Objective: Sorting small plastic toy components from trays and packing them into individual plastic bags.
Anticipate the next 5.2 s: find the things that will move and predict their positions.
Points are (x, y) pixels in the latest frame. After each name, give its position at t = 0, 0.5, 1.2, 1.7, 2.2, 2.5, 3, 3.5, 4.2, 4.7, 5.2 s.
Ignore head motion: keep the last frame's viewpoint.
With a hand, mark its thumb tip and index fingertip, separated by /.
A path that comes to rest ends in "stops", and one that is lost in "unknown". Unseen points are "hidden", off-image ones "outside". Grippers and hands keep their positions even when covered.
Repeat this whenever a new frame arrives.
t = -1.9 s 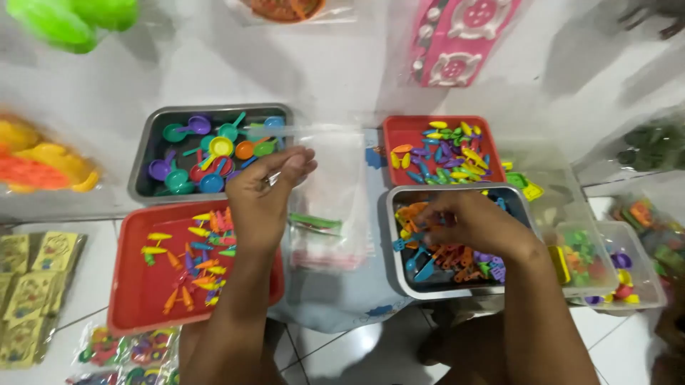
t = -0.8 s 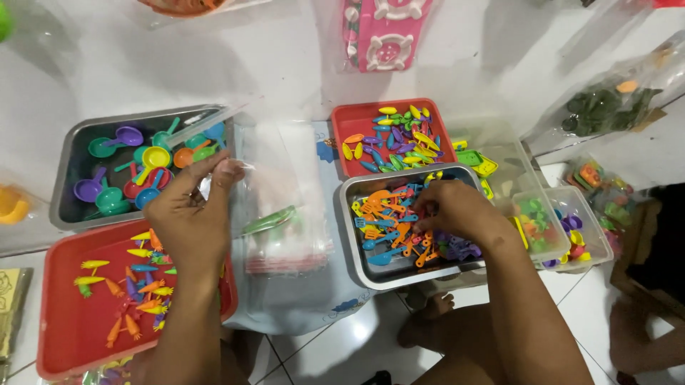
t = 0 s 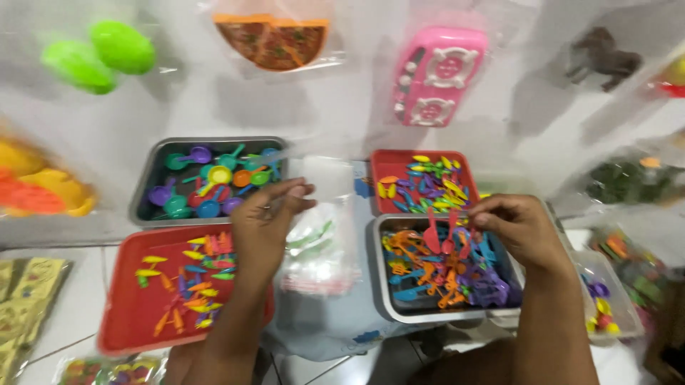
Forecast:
clear plastic bag with green toy stove: (307, 209) (339, 226) (349, 234) (355, 228) (344, 224) (348, 227) (340, 230) (347, 226) (355, 223) (357, 229) (362, 214)
red toy utensil set: (444, 233) (436, 201) (391, 194) (364, 219) (347, 209) (348, 211) (348, 222) (355, 218) (357, 216) (359, 226) (360, 217)
left hand: (297, 195)/(301, 183) (339, 217)/(342, 205) (350, 227)/(350, 217) (352, 229)/(354, 214) (335, 209)/(340, 201) (338, 214)/(342, 204) (324, 208)/(326, 194) (353, 242)/(349, 220) (355, 235)/(353, 230) (358, 235)/(358, 229) (357, 244)/(355, 235)
right hand: (479, 221)/(473, 215) (451, 219)/(465, 206) (414, 217)/(420, 198) (394, 235)/(384, 222) (369, 228)/(369, 181) (378, 215)/(375, 207) (381, 213)/(377, 205) (389, 210)/(387, 204) (374, 218)/(375, 197) (368, 208)/(364, 206) (380, 202)/(379, 184)

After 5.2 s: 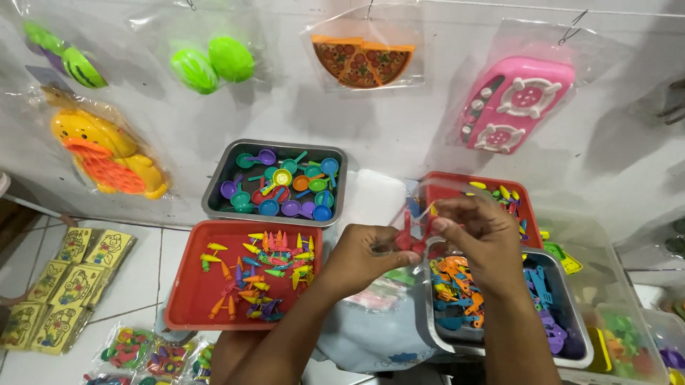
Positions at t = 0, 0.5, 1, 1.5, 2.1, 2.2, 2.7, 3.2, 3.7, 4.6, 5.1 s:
clear plastic bag with green toy stove: (417, 233) (415, 238) (420, 233) (426, 230) (415, 234) (415, 229) (412, 241) (410, 234) (404, 239) (409, 230) (429, 202)
red toy utensil set: (415, 235) (417, 242) (410, 244) (413, 247) (407, 241) (407, 241) (407, 256) (405, 245) (402, 241) (406, 237) (414, 228)
left hand: (409, 262)/(407, 252) (410, 259)/(410, 253) (411, 264)/(413, 255) (415, 267)/(414, 261) (401, 252)/(405, 248) (402, 253)/(407, 251) (399, 267)/(402, 268) (399, 251)/(398, 262) (399, 252)/(401, 250) (401, 258)/(405, 246) (404, 267)/(403, 261)
right hand: (438, 223)/(439, 206) (442, 221)/(440, 215) (419, 235)/(422, 227) (415, 234)/(417, 229) (427, 228)/(429, 217) (428, 227)/(429, 219) (405, 236)/(409, 228) (418, 230)/(416, 204) (414, 236)/(415, 225) (418, 235)/(416, 225) (439, 213)/(434, 200)

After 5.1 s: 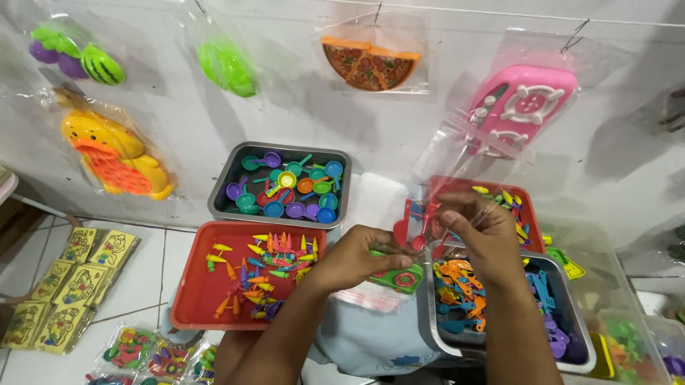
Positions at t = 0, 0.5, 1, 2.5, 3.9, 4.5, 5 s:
clear plastic bag with green toy stove: (433, 203) (433, 209) (431, 208) (422, 227) (421, 232) (428, 212) (427, 208)
red toy utensil set: (418, 229) (418, 229) (415, 230) (407, 239) (406, 241) (406, 228) (407, 227)
left hand: (408, 267)/(407, 261) (404, 277)/(410, 259) (402, 264)/(407, 252) (394, 253)/(397, 245) (402, 247)/(402, 246) (398, 255)/(399, 236) (395, 245)/(393, 227)
right hand: (444, 214)/(439, 201) (450, 213)/(444, 217) (444, 219)/(445, 204) (408, 231)/(411, 220) (420, 236)/(421, 227) (436, 224)/(438, 212) (430, 235)/(433, 219)

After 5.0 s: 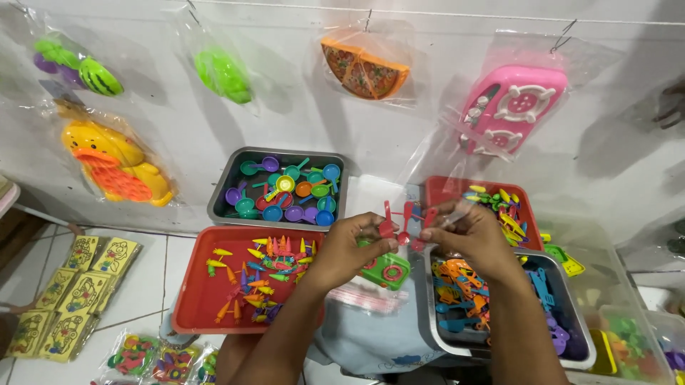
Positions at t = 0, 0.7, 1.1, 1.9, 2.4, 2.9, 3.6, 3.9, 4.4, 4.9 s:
clear plastic bag with green toy stove: (424, 209) (416, 197) (417, 209) (421, 213) (432, 214) (417, 223) (410, 225) (411, 235) (410, 232) (419, 239)
red toy utensil set: (405, 228) (396, 224) (400, 232) (400, 233) (403, 237) (400, 236) (398, 235) (395, 240) (394, 240) (406, 249)
left hand: (393, 246)/(390, 229) (390, 230)/(389, 227) (398, 235)/(396, 237) (392, 228)/(397, 227) (402, 271)/(401, 241) (398, 262)/(395, 242) (393, 262)/(391, 247) (400, 262)/(397, 244) (400, 262)/(399, 241) (398, 279)/(405, 255)
right hand: (427, 235)/(430, 219) (422, 224)/(425, 215) (419, 229)/(421, 219) (426, 224)/(427, 219) (422, 227)/(428, 215) (427, 220)/(437, 215) (426, 225)/(435, 218) (413, 240)/(420, 236) (412, 228)/(415, 218) (426, 234)/(425, 224)

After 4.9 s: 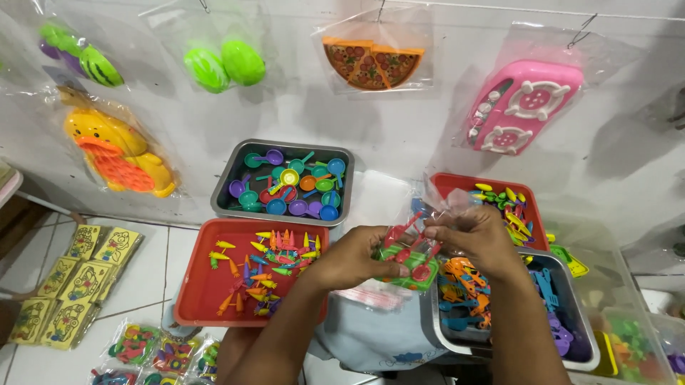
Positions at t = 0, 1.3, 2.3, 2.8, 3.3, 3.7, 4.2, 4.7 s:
red toy utensil set: (410, 246) (418, 244) (417, 244) (418, 244) (421, 253) (415, 243) (414, 257) (392, 266)
left hand: (401, 275)/(409, 251) (410, 264)/(413, 244) (397, 237)/(403, 223) (398, 233)/(402, 220) (405, 249)/(410, 235) (401, 231)/(407, 225) (404, 252)/(405, 243) (386, 263)/(389, 250)
right hand: (430, 231)/(429, 221) (421, 213)/(426, 204) (430, 208)/(432, 214) (444, 204)/(438, 207) (439, 213)/(436, 207) (429, 217)/(423, 205) (457, 216)/(428, 199) (497, 199)/(476, 190)

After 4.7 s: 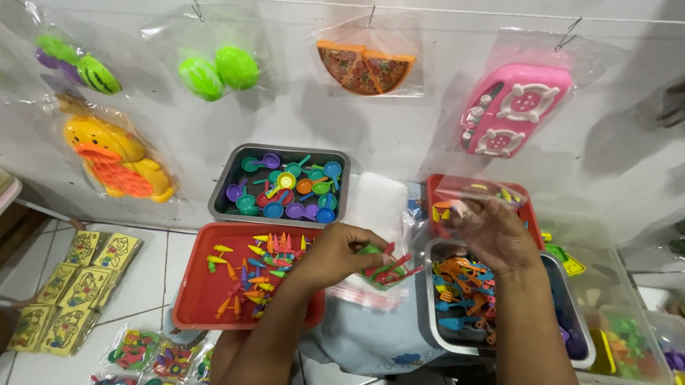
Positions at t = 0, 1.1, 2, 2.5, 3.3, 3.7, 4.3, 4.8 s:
clear plastic bag with green toy stove: (430, 235) (437, 229) (380, 244) (363, 237) (415, 270) (375, 273) (359, 283) (360, 293)
red toy utensil set: (391, 267) (406, 273) (381, 282) (374, 268) hidden hidden hidden hidden
red toy frying pan: (285, 197) (285, 197) (285, 197) (285, 197) (285, 197) (285, 197) (290, 192) (318, 152)
left hand: (385, 264)/(388, 251) (413, 268)/(414, 261) (382, 219)/(390, 208) (348, 194)/(356, 188) (390, 267)/(392, 263) (363, 276)/(368, 274) (342, 274)/(348, 275) (358, 265)/(362, 262)
right hand: (494, 200)/(473, 192) (456, 215)/(456, 208) (407, 225)/(432, 197) (457, 258)/(464, 238) unknown

